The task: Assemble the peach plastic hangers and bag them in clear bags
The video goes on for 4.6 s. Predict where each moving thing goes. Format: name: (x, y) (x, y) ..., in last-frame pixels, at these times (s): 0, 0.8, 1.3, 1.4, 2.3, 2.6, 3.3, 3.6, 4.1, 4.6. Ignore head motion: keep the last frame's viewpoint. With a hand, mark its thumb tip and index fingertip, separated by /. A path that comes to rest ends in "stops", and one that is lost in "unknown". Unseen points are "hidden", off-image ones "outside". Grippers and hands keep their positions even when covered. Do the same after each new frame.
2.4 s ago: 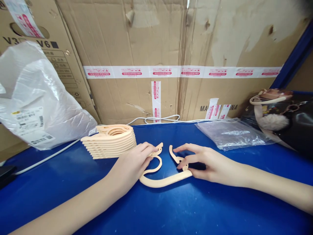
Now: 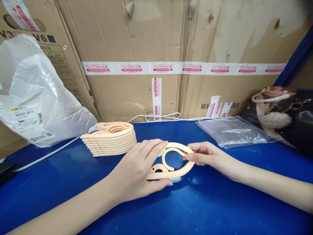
peach folding plastic hanger: (167, 161) (157, 129) (108, 125) (108, 126) stops
left hand: (171, 181)/(169, 144) (156, 145)/(156, 116) (110, 128)/(111, 113) (109, 129)/(111, 115) (103, 119)/(106, 111) (101, 124)/(104, 120) (101, 124)/(102, 119) (94, 104)/(99, 98) (166, 176)/(168, 153) (167, 176)/(167, 153)
right hand: (184, 157)/(190, 163) (187, 149)/(178, 150) (182, 168)/(172, 152) (182, 168)/(172, 152) (183, 168)/(173, 153) (183, 168)/(173, 153) (183, 168)/(172, 153) (183, 169)/(172, 153) (185, 162)/(172, 153) (184, 163)/(173, 151)

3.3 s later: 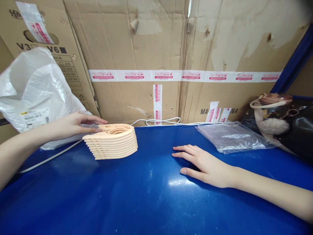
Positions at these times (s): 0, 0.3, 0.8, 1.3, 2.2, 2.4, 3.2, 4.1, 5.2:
clear plastic bag: (234, 137) (234, 137) (234, 137) (234, 137) (202, 126) (200, 147) (190, 174) (197, 184) (194, 186)
left hand: (105, 128)/(106, 124) (101, 110)/(105, 105) (166, 179)/(167, 157) (166, 179)/(167, 157) (161, 172)/(165, 153) (152, 159)/(160, 144) (139, 155)/(146, 158) (160, 201)/(163, 156) outside/(174, 164)
right hand: (182, 172)/(171, 157) (182, 172)/(172, 157) (184, 166)/(172, 157) (183, 167)/(172, 156) (209, 134)/(210, 134) (198, 174)/(187, 167) (195, 234)/(176, 211) (196, 183)/(180, 167) (185, 187)/(166, 163)

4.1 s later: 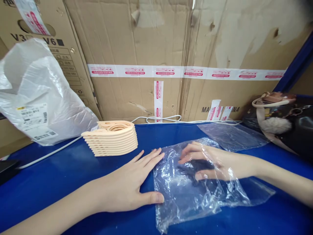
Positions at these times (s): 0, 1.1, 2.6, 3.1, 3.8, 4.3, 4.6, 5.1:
peach folding plastic hanger: (111, 128) (111, 128) (111, 128) (111, 128) (120, 120) (176, 151) (176, 155) (177, 152)
clear plastic bag: (201, 183) (198, 185) (185, 169) (178, 167) (181, 174) stops
left hand: (162, 200)/(164, 154) outside/(176, 163) unknown
right hand: (198, 181)/(182, 165) (188, 185)/(168, 161) (214, 178)/(190, 160) (208, 183)/(186, 160) (211, 145)/(206, 148) (189, 146)/(189, 154) (191, 150)/(187, 158) (189, 166)/(179, 126)

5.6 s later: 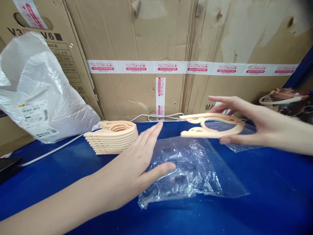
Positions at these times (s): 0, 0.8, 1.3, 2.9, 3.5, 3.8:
peach folding plastic hanger: (213, 127) (191, 153) (171, 155) (167, 151) stops
peach folding plastic hanger: (112, 129) (112, 129) (112, 129) (112, 129) (113, 128) (126, 131)
left hand: (173, 167)/(162, 126) (175, 199)/(176, 159) (179, 214)/(194, 185) (131, 140)/(136, 120) (114, 130)/(117, 117) (131, 147)/(132, 115)
right hand: (218, 136)/(208, 103) (202, 166)/(191, 136) (187, 159)/(179, 134) (224, 193)/(201, 159) (213, 161)/(199, 146) (212, 145)/(206, 141)

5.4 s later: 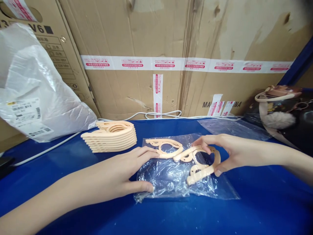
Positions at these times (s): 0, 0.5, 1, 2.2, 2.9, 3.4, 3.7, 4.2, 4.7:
peach folding plastic hanger: hidden (193, 171) (184, 174) (166, 176) (165, 175) (166, 178) (166, 178) (166, 178) (166, 174)
left hand: (154, 187)/(165, 157) (155, 189)/(165, 156) (160, 194)/(164, 156) (162, 194)/(166, 159) (160, 194)/(166, 161) (160, 193)/(168, 165) (159, 192)/(168, 163) (158, 194)/(168, 166) (162, 186)/(169, 162)

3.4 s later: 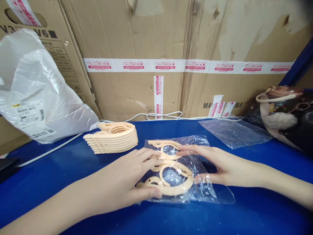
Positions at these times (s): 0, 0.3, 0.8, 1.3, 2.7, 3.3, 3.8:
peach folding plastic hanger: (112, 130) (112, 130) (112, 130) (112, 130) (111, 129) (159, 141) (182, 175)
left hand: (162, 193)/(170, 166) (161, 192)/(170, 164) (160, 194)/(170, 166) (164, 186)/(170, 162) (111, 131)/(116, 118) (155, 159)/(153, 122) (182, 195)/(186, 154)
right hand: (197, 185)/(176, 149) (195, 186)/(176, 149) (195, 187)/(175, 150) (196, 178)/(178, 144) (209, 144)/(202, 142) (203, 165)/(200, 145) (195, 200)/(186, 161)

